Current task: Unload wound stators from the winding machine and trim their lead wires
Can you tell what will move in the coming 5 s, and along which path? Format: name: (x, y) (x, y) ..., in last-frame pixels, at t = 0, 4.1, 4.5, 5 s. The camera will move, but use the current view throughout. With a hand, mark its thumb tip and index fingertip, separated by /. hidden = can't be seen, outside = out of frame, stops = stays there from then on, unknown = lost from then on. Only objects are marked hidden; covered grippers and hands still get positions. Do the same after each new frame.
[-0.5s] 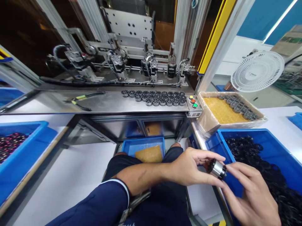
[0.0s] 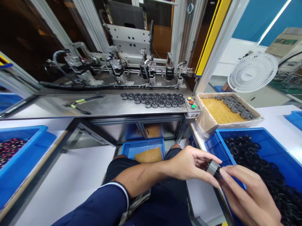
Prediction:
silver cylindrical stator: hidden (205, 164) (215, 177) (213, 171)
black plastic end cap: hidden hidden (221, 181) (218, 174)
left hand: (216, 200)/(222, 165) (209, 197)/(216, 159) (215, 215)/(222, 172) (214, 203)/(220, 166)

